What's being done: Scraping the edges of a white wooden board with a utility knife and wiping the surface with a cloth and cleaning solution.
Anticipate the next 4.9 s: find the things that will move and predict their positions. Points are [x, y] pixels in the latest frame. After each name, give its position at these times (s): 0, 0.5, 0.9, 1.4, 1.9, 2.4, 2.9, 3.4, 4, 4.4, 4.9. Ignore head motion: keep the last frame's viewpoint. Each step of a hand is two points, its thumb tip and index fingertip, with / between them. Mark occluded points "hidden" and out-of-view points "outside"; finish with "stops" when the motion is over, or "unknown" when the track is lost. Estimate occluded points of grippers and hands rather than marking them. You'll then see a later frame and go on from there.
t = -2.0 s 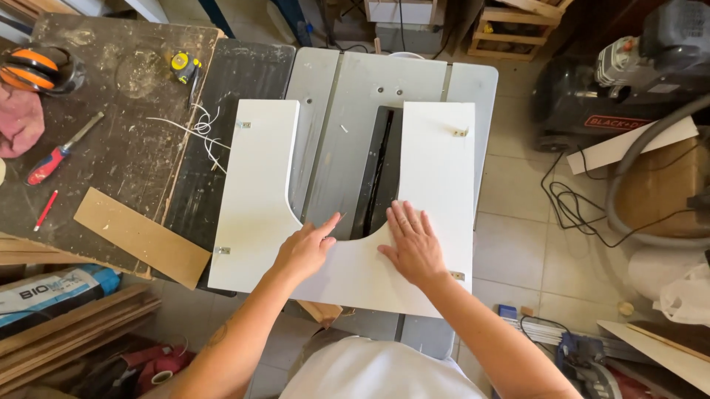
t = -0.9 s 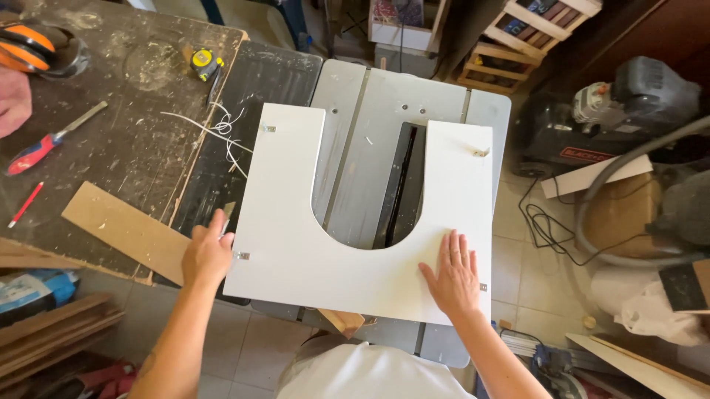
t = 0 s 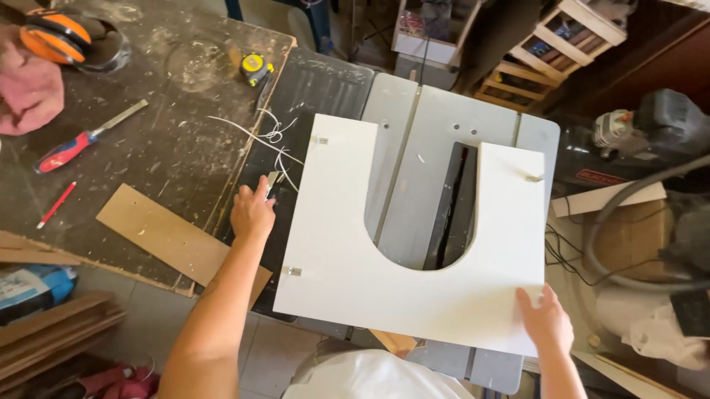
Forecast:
white board with U-shaped cutout: [408, 299] [408, 297] [414, 300] [468, 177] [495, 148] [670, 110] [660, 287] [621, 267] [439, 313] [419, 305] [406, 293]
utility knife: [268, 188] [255, 209] stops
left hand: [272, 199]/[263, 178] [308, 220]/[286, 215] [292, 200]/[280, 210] [194, 169]/[210, 145] [294, 218]/[306, 165] [307, 234]/[307, 169] [477, 362]/[480, 328] [379, 305]/[330, 224] [308, 285]/[290, 270] [305, 288]/[288, 275] [306, 286]/[294, 278]
right hand: [521, 288]/[548, 286] [526, 259]/[538, 262] [563, 248]/[549, 250] outside/[655, 226] [678, 294]/[660, 240] outside outside [619, 227]/[598, 143] [384, 311]/[383, 258] [374, 302]/[373, 254] [373, 251]/[385, 262]

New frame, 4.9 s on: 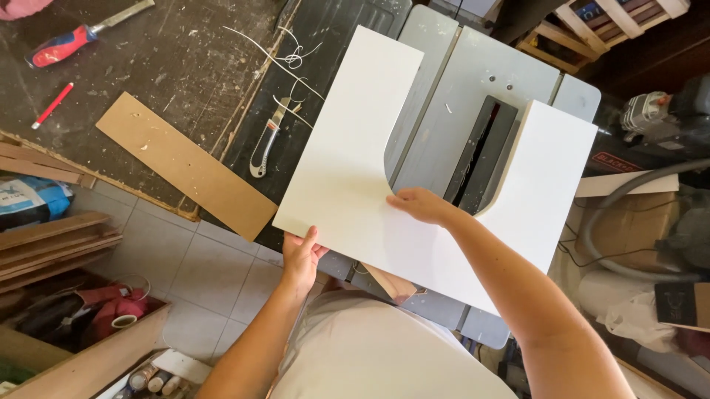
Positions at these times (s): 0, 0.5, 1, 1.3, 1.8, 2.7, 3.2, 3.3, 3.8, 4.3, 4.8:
utility knife: [268, 137] [268, 137] [273, 129] [271, 126] [334, 183] [398, 215] [392, 201] [392, 203] [397, 208] [398, 219] [388, 206]
left hand: [314, 224]/[302, 216] [312, 244]/[304, 251] [278, 150]/[263, 130] [274, 144]/[263, 122] [327, 196]/[335, 170] [398, 235]/[395, 210] [387, 219]/[384, 193] [388, 217]/[386, 194] [396, 217]/[392, 197] [398, 223]/[395, 207] [392, 209]/[388, 190]
right hand: [388, 197]/[397, 211] [396, 205]/[400, 208] [445, 225]/[446, 216] [421, 267]/[441, 237] [408, 266]/[426, 232] [414, 275]/[425, 238] stops

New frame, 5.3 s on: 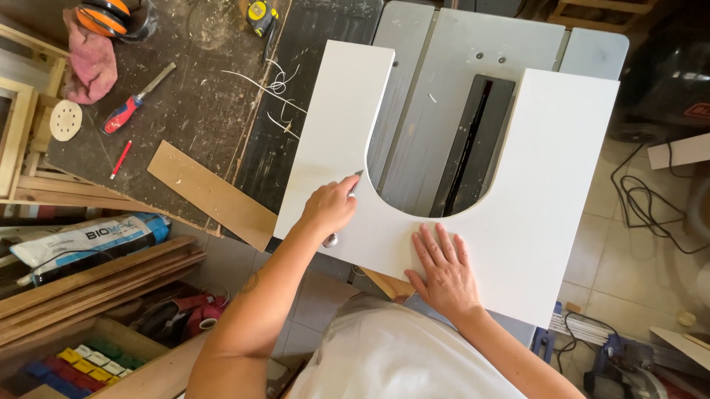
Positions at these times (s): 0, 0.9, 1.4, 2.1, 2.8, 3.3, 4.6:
utility knife: [349, 196] [355, 191] [353, 183] [354, 181] [351, 175] [349, 168] [349, 161]
left hand: [349, 199]/[355, 182] [339, 218]/[355, 193] [341, 209]/[353, 183] [343, 208]/[356, 182] [342, 198]/[353, 171] [334, 187]/[349, 166] [344, 181]/[353, 157]

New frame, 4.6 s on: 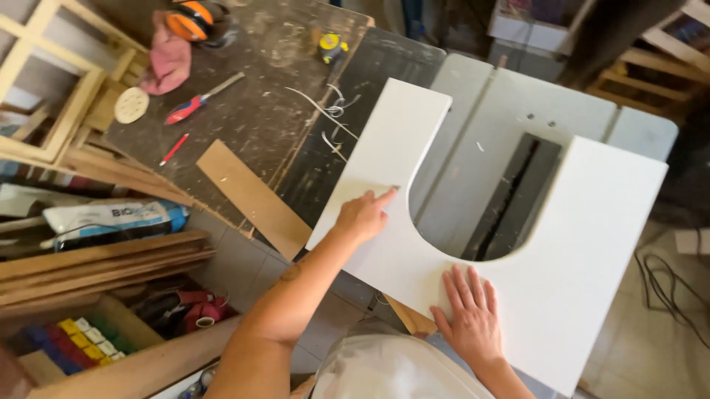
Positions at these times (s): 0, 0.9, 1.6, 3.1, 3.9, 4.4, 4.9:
utility knife: [392, 191] [388, 195] [361, 179] [283, 193] stops
pink cloth: [167, 61] [167, 61] [167, 61] [167, 61] [132, 30] [120, 69] [97, 140]
left hand: [384, 210]/[395, 188] [371, 214]/[389, 194] [351, 200]/[367, 173] [186, 169]/[183, 166] [118, 26]/[118, 31] unknown

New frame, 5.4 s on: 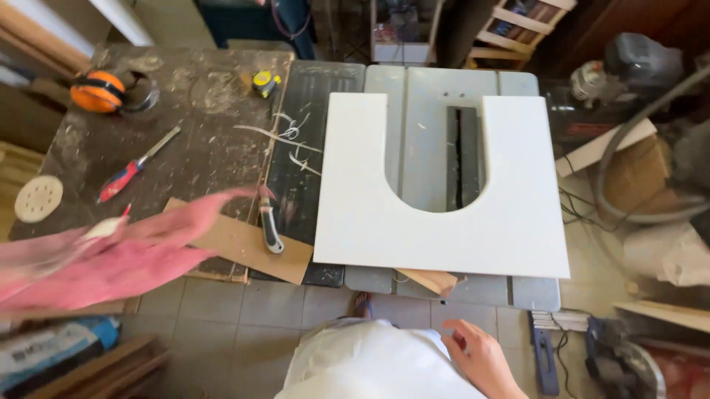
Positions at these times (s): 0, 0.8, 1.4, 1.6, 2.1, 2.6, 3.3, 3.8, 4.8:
pink cloth: [105, 260] outside outside outside outside outside [240, 316] [307, 244] [315, 234]
left hand: [61, 236]/[48, 235] outside outside outside outside outside [190, 335]/[195, 342] [371, 203]/[376, 192] [367, 186]/[375, 184]
right hand: [446, 339]/[443, 331] [431, 288]/[424, 279] [487, 294]/[474, 284] [481, 296]/[469, 288] [465, 289]/[452, 279] [461, 283]/[451, 276] [463, 273]/[458, 266] [470, 258]/[477, 234] [466, 260]/[474, 233]

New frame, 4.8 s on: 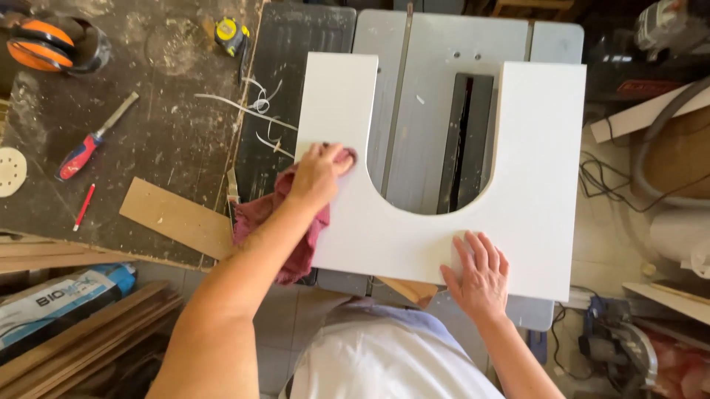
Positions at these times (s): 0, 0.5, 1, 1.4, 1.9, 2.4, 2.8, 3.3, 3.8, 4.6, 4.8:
white board with U-shaped cutout: [424, 244] [424, 244] [424, 244] [424, 244] [424, 244] [435, 243] [450, 246] [450, 248] [446, 246] stops
pink cloth: [277, 227] [277, 218] [282, 218] [300, 231] [303, 236] [325, 244] [344, 247] [402, 250] [429, 258] [457, 245] [446, 261]
left hand: [341, 171]/[351, 168] [352, 195]/[368, 191] [357, 191]/[364, 189] [385, 221]/[393, 217] [376, 215]/[382, 211] [406, 228]/[414, 224] [420, 231]/[432, 223] [478, 216]/[481, 210] [475, 211]/[483, 203] [491, 187]/[496, 176] [476, 212]/[480, 202]
right hand: [442, 266]/[456, 236] [442, 267]/[457, 237] [442, 267]/[456, 238] [441, 267]/[455, 238] [486, 259]/[519, 234] [518, 257]/[565, 250] [524, 259]/[565, 249] [526, 261]/[563, 250] [526, 262]/[562, 248] [521, 262]/[556, 250] [521, 262]/[556, 249]

